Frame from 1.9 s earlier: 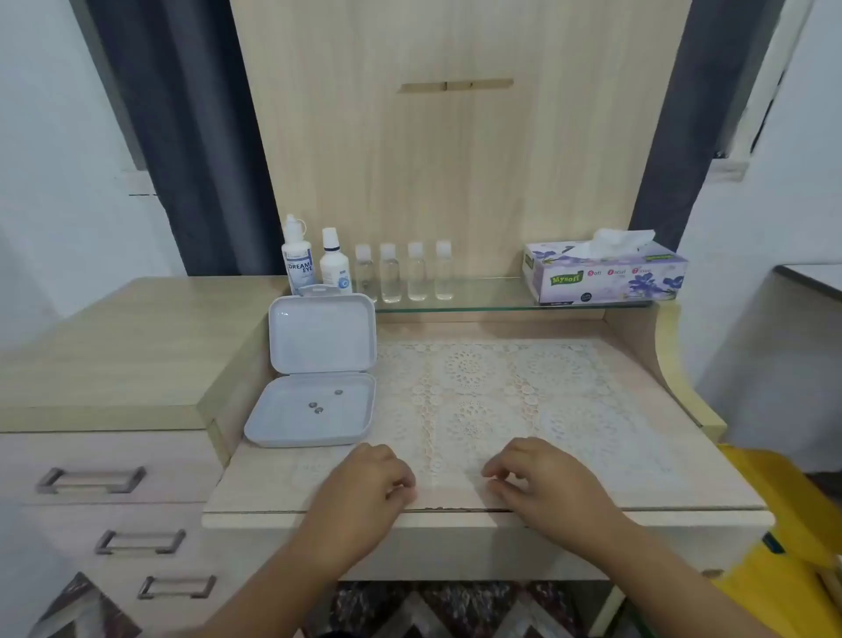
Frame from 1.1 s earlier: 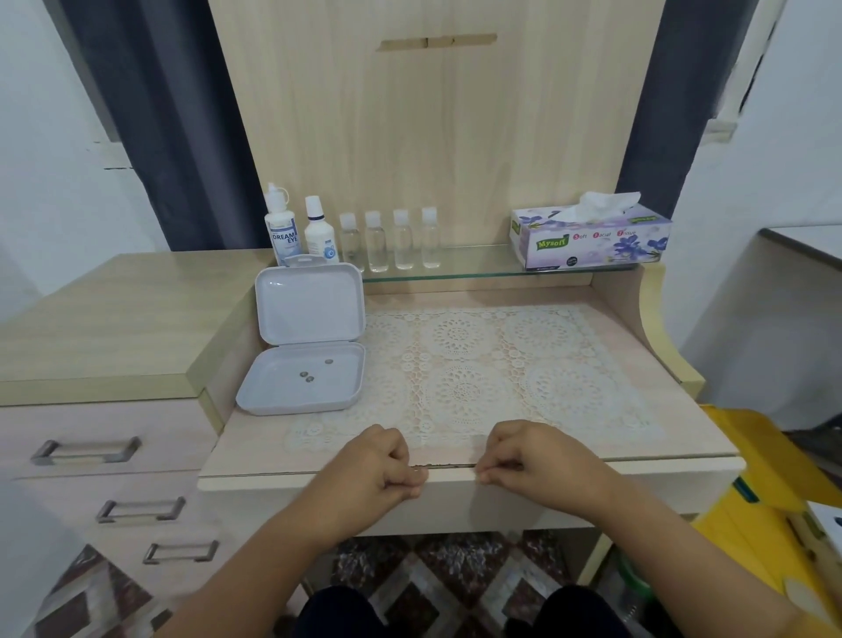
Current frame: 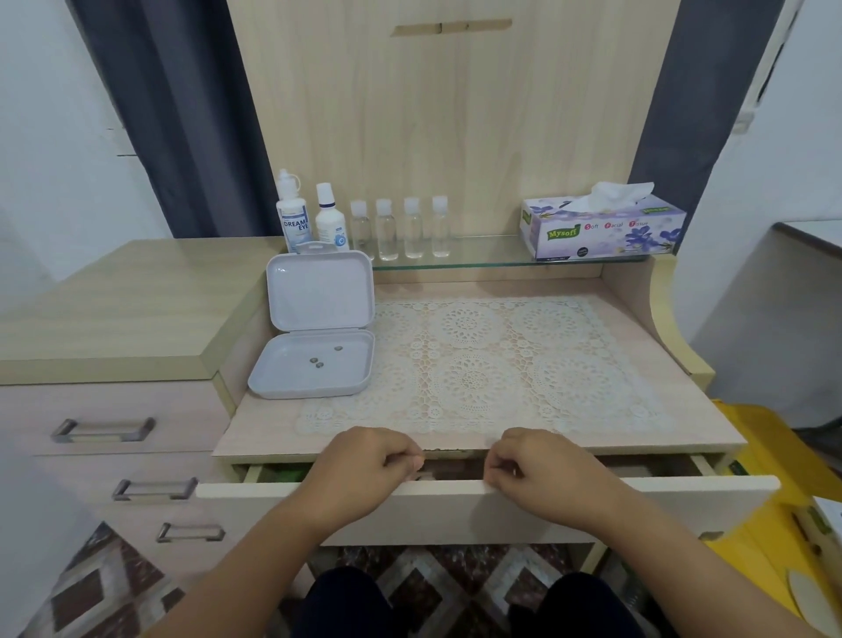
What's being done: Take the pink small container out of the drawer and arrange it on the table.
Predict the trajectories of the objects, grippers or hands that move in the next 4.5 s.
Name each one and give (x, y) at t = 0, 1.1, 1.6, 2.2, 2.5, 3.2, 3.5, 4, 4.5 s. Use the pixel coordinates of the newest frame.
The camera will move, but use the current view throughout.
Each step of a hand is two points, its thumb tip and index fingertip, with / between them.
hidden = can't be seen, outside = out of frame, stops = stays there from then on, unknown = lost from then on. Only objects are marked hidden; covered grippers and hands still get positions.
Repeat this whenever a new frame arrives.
wide cream wooden drawer: (480, 510) (488, 587) stops
pink contact lens case: hidden (447, 525) (449, 525) (437, 479) (428, 394) (440, 363) (443, 362) (449, 364) (450, 364)
pink contact lens case with clear base: hidden (487, 499) (488, 498) (490, 478) (490, 396) (473, 366) stops
left hand: (416, 455)/(426, 468) (408, 524)/(429, 522) (426, 530)/(430, 526) (420, 487)/(424, 479) (418, 403)/(420, 393) (432, 371)/(430, 366) (448, 374)/(438, 367) (446, 383)/(442, 364) (444, 526)/(446, 514)
right hand: (486, 462)/(484, 477) (515, 503)/(504, 504) (501, 495)/(496, 501) (501, 480)/(503, 475) (500, 403)/(497, 392) (483, 365)/(484, 361) (474, 367)/(491, 364) (472, 385)/(490, 376) (481, 492)/(489, 478)

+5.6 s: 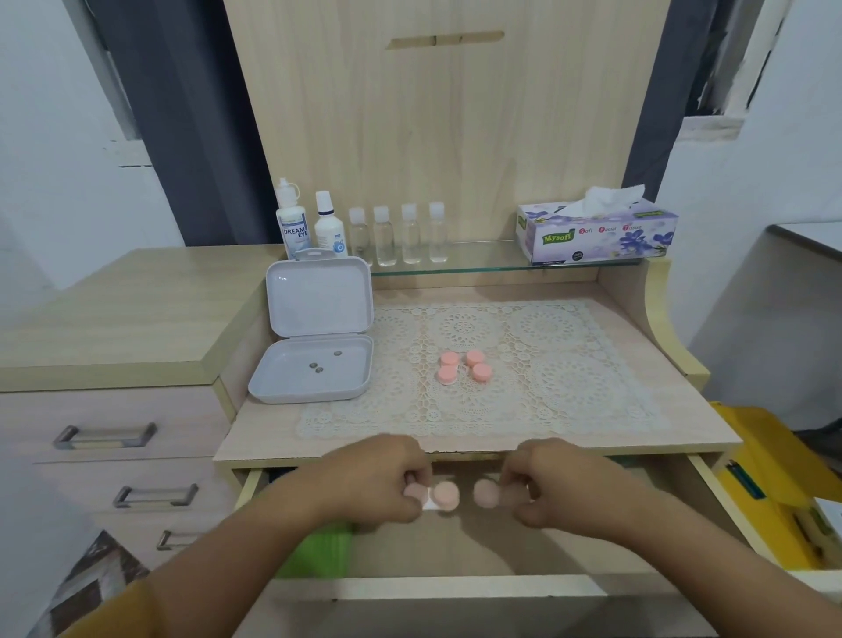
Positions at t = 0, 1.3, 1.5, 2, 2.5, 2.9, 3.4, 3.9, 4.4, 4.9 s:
pink contact lens case: (447, 367) (447, 367) (447, 367) (447, 367) (447, 367) (450, 364) (449, 359) (445, 357) (426, 340) (426, 335)
pink contact lens case with clear base: (478, 367) (478, 367) (478, 367) (478, 367) (478, 367) (474, 364) (488, 365) (500, 342) stops
peach contact lens case: (432, 496) (422, 357) (424, 356) (435, 346) (448, 338) stops
dusty beige contact lens case: (500, 493) (495, 357) (493, 356) (486, 344) (477, 337) stops
left hand: (419, 496)/(426, 488) (420, 359)/(411, 366) (413, 361)/(411, 367) (434, 350)/(429, 349) (424, 353)/(444, 336) (452, 359)/(451, 353) (442, 369)/(436, 370) (439, 366)/(440, 358) (428, 347)/(425, 345) (424, 346)/(426, 330)
right hand: (510, 498)/(502, 488) (509, 364)/(513, 370) (506, 362)/(511, 367) (497, 345)/(495, 341) (488, 342)/(488, 332) (476, 348)/(479, 354) (490, 369)/(492, 364) (503, 348)/(502, 342) (504, 341)/(502, 340) (504, 339)/(501, 338)

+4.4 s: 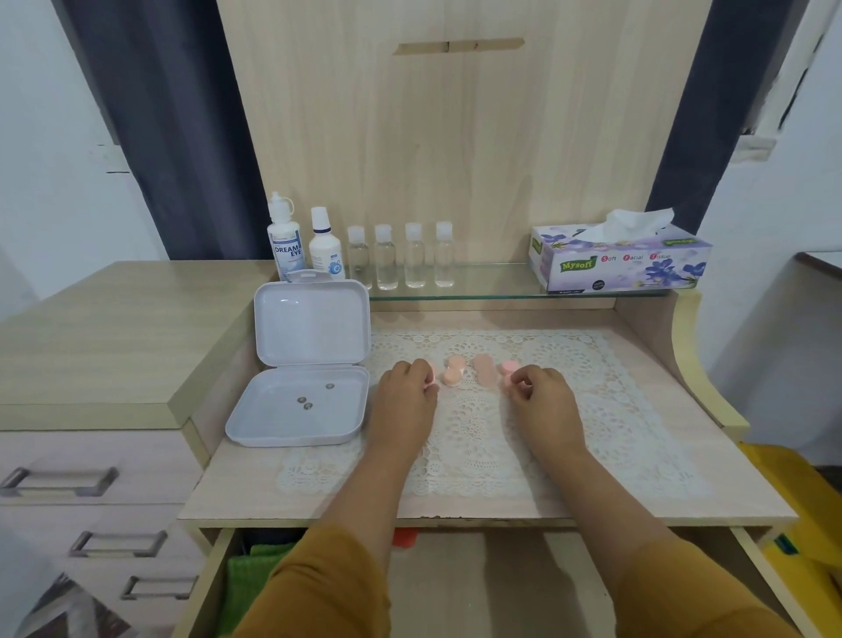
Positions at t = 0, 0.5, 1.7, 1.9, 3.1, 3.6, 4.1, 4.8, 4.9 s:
wide cream wooden drawer: (487, 624) (487, 624) (487, 624) (487, 624) (484, 580) (479, 547) (478, 546) (478, 554) (478, 554)
left hand: (431, 383)/(428, 381) (426, 382)/(429, 362) (442, 540)/(450, 543) (452, 610)/(466, 608) (458, 596)/(463, 527) (454, 541)/(450, 490) (453, 532)/(448, 496) (442, 423)/(447, 429) (439, 415)/(444, 420)
right hand: (515, 379)/(512, 376) (516, 377)/(512, 375) (471, 556)/(464, 561) outside (463, 613)/(450, 534) (459, 550)/(453, 494) (457, 538)/(458, 494) (501, 420)/(491, 416) (514, 409)/(503, 390)

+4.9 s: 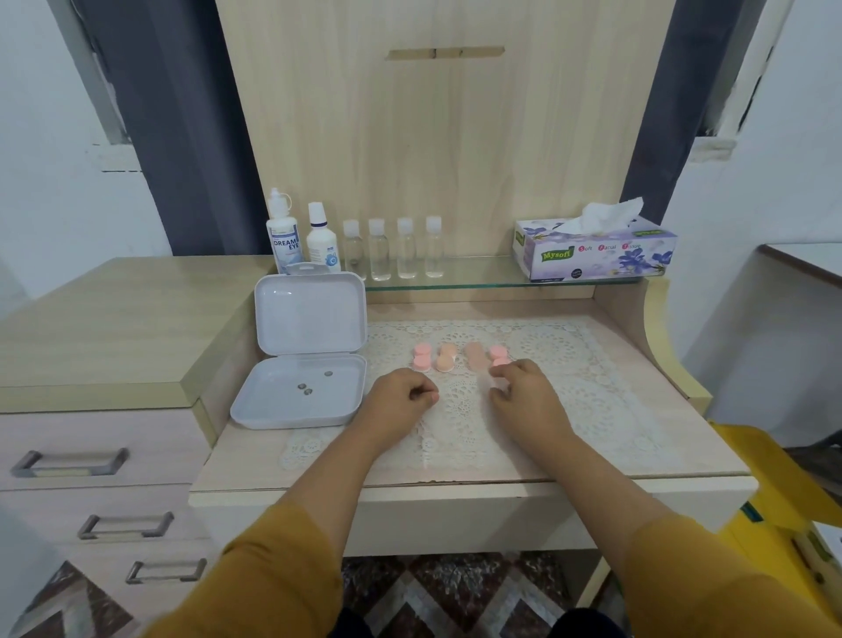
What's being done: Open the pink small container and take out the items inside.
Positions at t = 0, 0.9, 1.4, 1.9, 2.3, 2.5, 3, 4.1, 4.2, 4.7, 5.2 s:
pink contact lens case with clear base: (499, 359) (498, 358) (497, 358) (498, 358) (500, 360) (501, 359) (499, 375) (462, 392) stops
left hand: (433, 394)/(437, 397) (425, 394)/(432, 396) (424, 394)/(432, 395) (425, 392)/(433, 393) (428, 374)/(433, 389) (427, 375)/(434, 382) (432, 381)/(438, 389) (459, 394)/(454, 379) stops
right hand: (501, 386)/(491, 370) (504, 376)/(499, 360) (502, 377)/(497, 364) (501, 376)/(494, 350) (502, 377)/(495, 369) (500, 376)/(494, 367) (492, 377)/(495, 370) (464, 393)/(471, 384) (457, 399)/(472, 385) (467, 396)/(465, 389) (461, 394)/(467, 367)

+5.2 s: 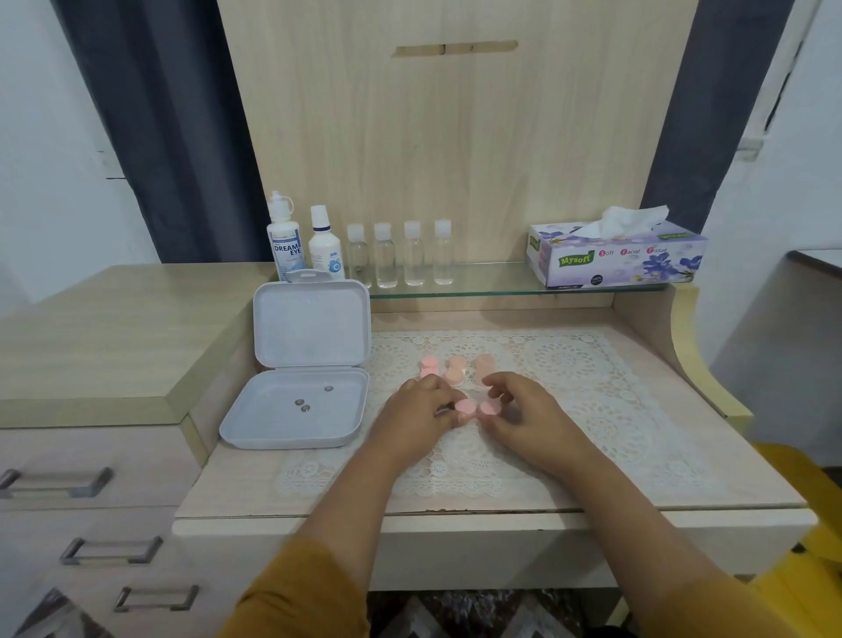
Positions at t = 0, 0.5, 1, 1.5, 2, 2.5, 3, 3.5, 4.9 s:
right hand: (473, 411)/(479, 380) (475, 407)/(483, 376) (501, 393)/(493, 366) (511, 398)/(499, 371) (479, 408)/(475, 395) (477, 407)/(471, 395) (476, 407)/(471, 394) (476, 406)/(472, 393) (483, 411)/(475, 393)

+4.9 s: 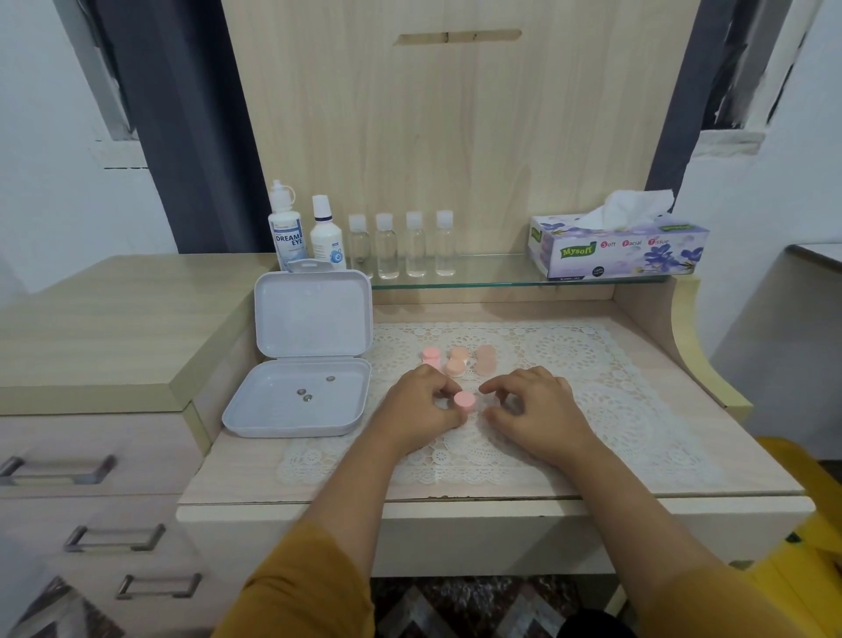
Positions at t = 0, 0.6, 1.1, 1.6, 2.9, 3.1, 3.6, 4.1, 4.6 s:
round pink screw cap: (464, 400) (462, 397) (467, 396) (469, 398) (486, 394) (486, 394) (488, 395) (552, 384) hidden
left hand: (470, 409)/(465, 396) (465, 406)/(463, 388) (446, 402)/(457, 400) (435, 402)/(461, 399) (472, 406)/(461, 394) (468, 403)/(460, 391) (467, 402)/(461, 392) stops
right hand: (485, 401)/(477, 383) (497, 401)/(474, 395) (490, 394)/(474, 365) (477, 402)/(465, 371) (466, 405)/(489, 385) (473, 397)/(481, 371) (491, 395)/(474, 365) (558, 377)/(558, 354) (539, 392)/(527, 362)

